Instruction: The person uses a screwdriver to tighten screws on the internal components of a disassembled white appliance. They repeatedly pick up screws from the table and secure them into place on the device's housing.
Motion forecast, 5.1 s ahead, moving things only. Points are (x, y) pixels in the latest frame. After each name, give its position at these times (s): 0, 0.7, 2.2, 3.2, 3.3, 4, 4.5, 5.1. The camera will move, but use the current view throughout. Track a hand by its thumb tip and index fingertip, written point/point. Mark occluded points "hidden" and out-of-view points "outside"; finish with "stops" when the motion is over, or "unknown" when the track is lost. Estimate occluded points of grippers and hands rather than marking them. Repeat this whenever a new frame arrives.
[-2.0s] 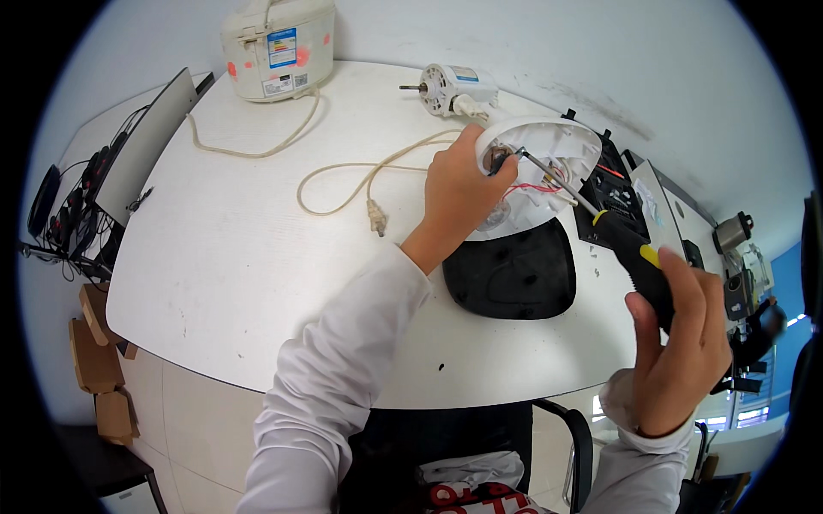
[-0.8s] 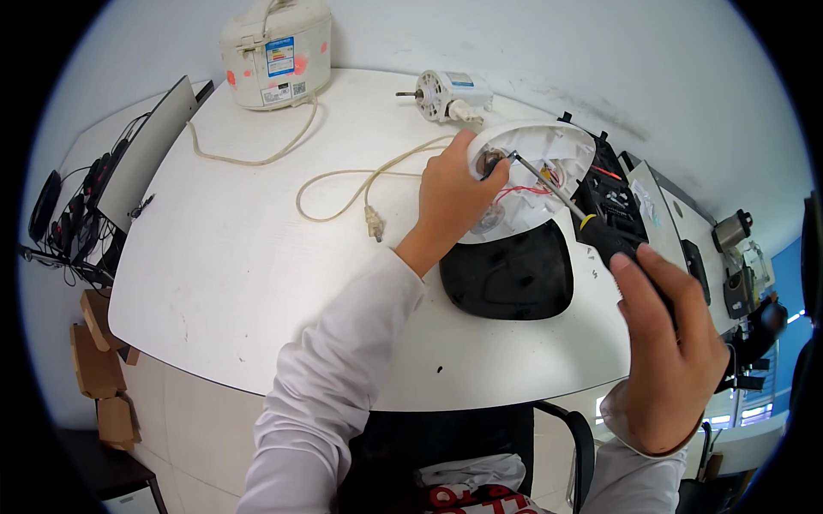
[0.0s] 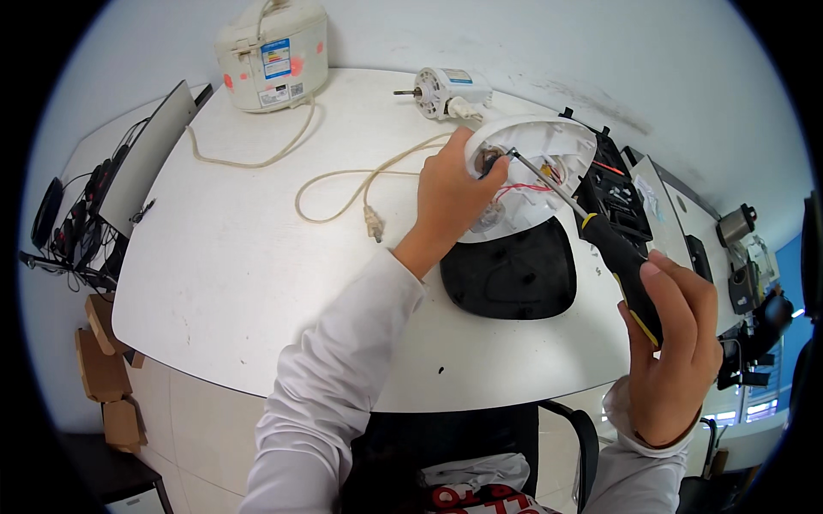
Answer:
black and yellow screwdriver: (593, 226) (598, 227) (599, 229) (604, 223) (596, 234) (585, 275) (566, 271) (568, 268)
left hand: (505, 161)/(483, 149) (505, 162)/(482, 152) (505, 162)/(482, 151) (478, 184)/(480, 146) (473, 188)/(477, 147) stops
right hand: (628, 303)/(643, 259) (620, 303)/(662, 264) (620, 299)/(664, 266) (615, 301)/(672, 254) (599, 313)/(648, 266) (583, 361)/(636, 323) (565, 352)/(613, 313) (566, 348)/(616, 309)

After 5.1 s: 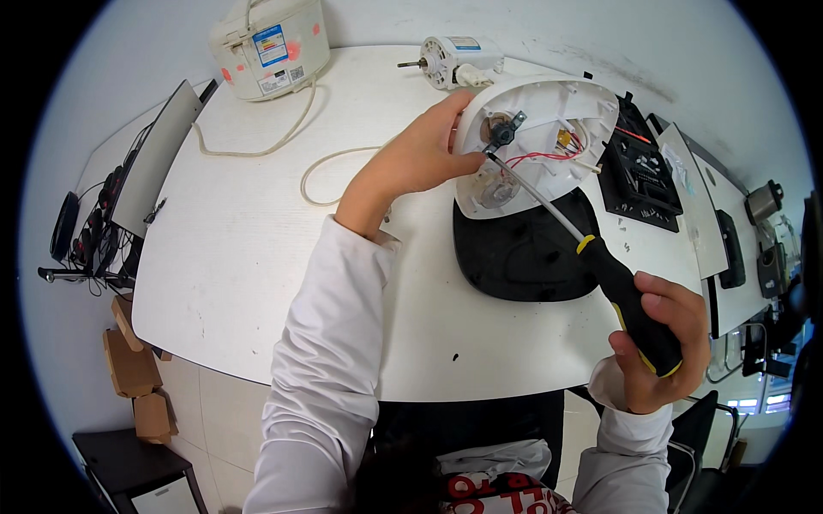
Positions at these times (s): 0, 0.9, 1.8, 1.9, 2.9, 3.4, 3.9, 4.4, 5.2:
black and yellow screwdriver: (590, 248) (588, 244) (573, 244) (570, 244) (561, 249) (559, 247) (571, 241) (596, 258) (580, 247)
left hand: (482, 159)/(488, 113) (482, 157)/(489, 107) (479, 157)/(488, 98) (479, 157)/(487, 99) (478, 157)/(487, 97) (476, 159)/(484, 98) (477, 163)/(486, 99) stops
right hand: (587, 340)/(644, 299) (602, 320)/(642, 274) (596, 342)/(601, 303) (595, 344)/(600, 308) (589, 339)/(585, 321) (595, 339)/(589, 321) (607, 324)/(630, 283) (604, 324)/(637, 274) (592, 328)/(643, 270)

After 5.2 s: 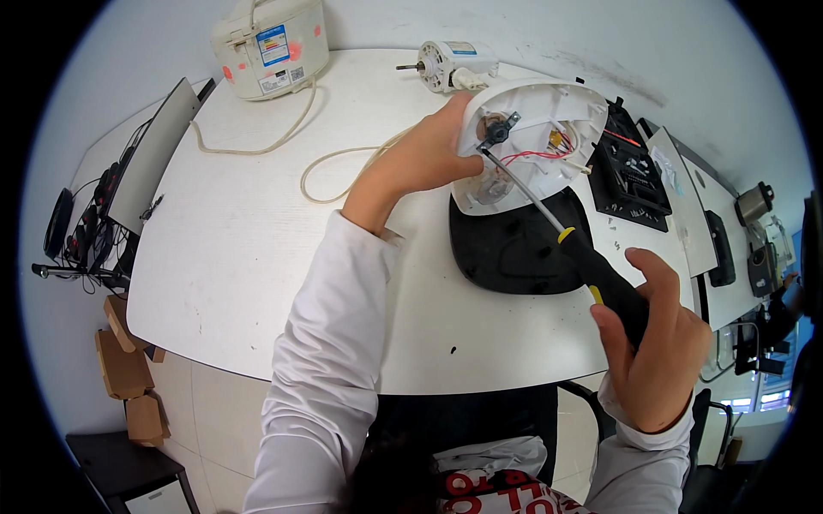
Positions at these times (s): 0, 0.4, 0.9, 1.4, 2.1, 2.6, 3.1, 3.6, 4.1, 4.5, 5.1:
black and yellow screwdriver: (571, 239) (575, 232) (575, 237) (564, 236) (564, 244) (543, 267) (522, 274) (507, 277) (505, 272) (506, 309) (587, 331)
left hand: (474, 162)/(482, 107) (473, 162)/(482, 107) (472, 161)/(483, 101) (480, 165)/(479, 107) (478, 161)/(481, 103) (479, 138)/(485, 112) (476, 127)/(485, 106) (477, 133)/(485, 103) (474, 133)/(483, 107) (474, 144)/(478, 110) (482, 145)/(470, 100)
right hand: (585, 316)/(631, 259) (600, 308)/(631, 274) (590, 305)/(635, 269) (590, 314)/(617, 278) (584, 312)/(606, 266) (550, 340)/(568, 287) (533, 349)/(539, 297) (525, 346)/(513, 301) (551, 332)/(555, 354) (552, 368)/(515, 355) (573, 393)/(580, 346)

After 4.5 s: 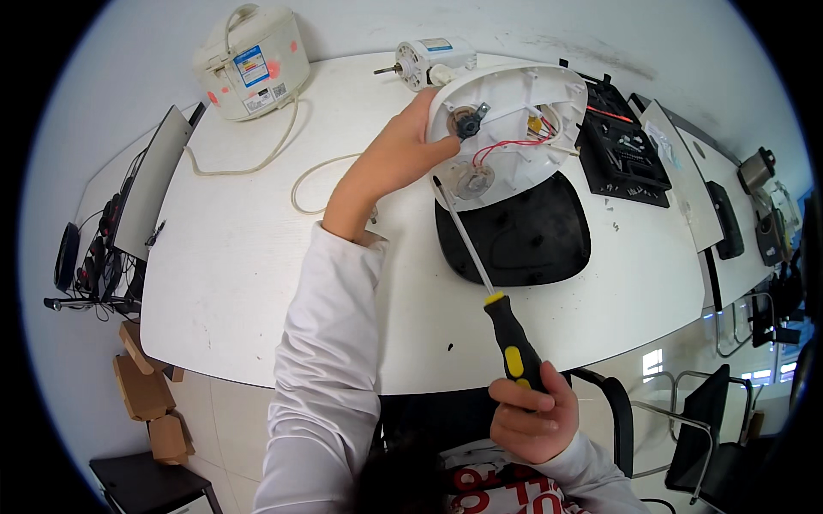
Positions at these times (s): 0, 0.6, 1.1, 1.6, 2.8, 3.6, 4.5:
black and yellow screwdriver: (496, 302) (587, 318) (651, 300) (662, 275) (650, 272) stops
left hand: (452, 140)/(453, 105) (459, 139)/(444, 96) (446, 137)/(426, 106) (481, 144)/(454, 72) (606, 229)/(608, 224) (602, 227)/(601, 225) (606, 235)/(606, 232)
right hand: (548, 359)/(508, 348) (576, 382)/(581, 334) (622, 357)/(647, 327) (636, 312)/(656, 297) (623, 311)/(646, 292) stops

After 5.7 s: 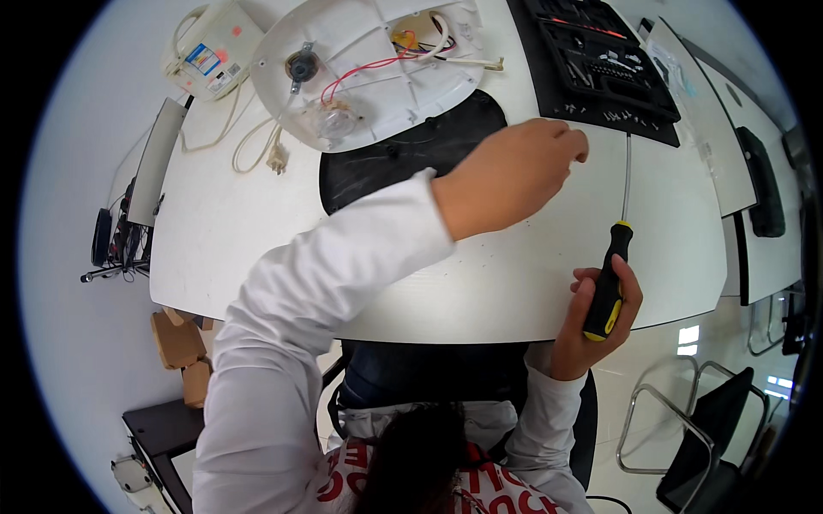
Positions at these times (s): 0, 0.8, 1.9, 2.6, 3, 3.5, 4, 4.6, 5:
black and yellow screwdriver: (622, 229) (563, 248) (518, 258) (522, 251) (523, 257) (491, 245) (450, 238) (459, 230) (441, 235)
small metal screw: hidden (319, 159) (309, 184) (306, 181) (311, 179) (304, 182) (307, 174) (331, 147) (362, 102)
left hand: (558, 175)/(574, 160) (312, 167)/(316, 150) (298, 178)/(297, 171) (295, 184)/(295, 167) (300, 178)/(295, 170) (298, 181)/(288, 175) (298, 168)/(294, 171) (282, 153)/(297, 148) (330, 133)/(317, 92)
right hand: (586, 280)/(620, 257) (619, 323)/(602, 258) (584, 305)/(570, 246) (589, 298)/(564, 232) (586, 298)/(573, 239) (549, 288)/(539, 242) (475, 299)/(528, 243) (475, 308)/(534, 247) (419, 317)/(495, 286)

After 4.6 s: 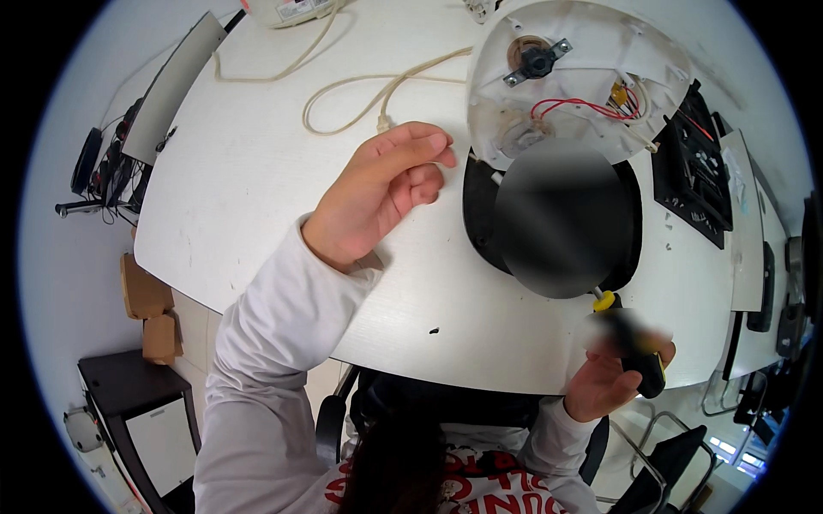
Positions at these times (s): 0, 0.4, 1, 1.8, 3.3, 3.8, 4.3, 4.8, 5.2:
black and yellow screwdriver: (604, 302) (597, 307) (570, 309) (574, 307) (573, 306) (571, 306) (570, 307) (573, 305) (575, 301)
small metal screw: (471, 153) (548, 128) (530, 137) stops
left hand: (430, 143)/(445, 142) (506, 148)/(486, 82) (517, 137)/(506, 92) (514, 139)/(503, 96) (518, 139)/(505, 93) stops
right hand: (634, 386)/(651, 329) (572, 384)/(627, 360) (533, 378)/(597, 364) (537, 373)/(601, 365) (540, 376)/(602, 363) (538, 378)/(602, 362) (539, 378)/(603, 363) stops

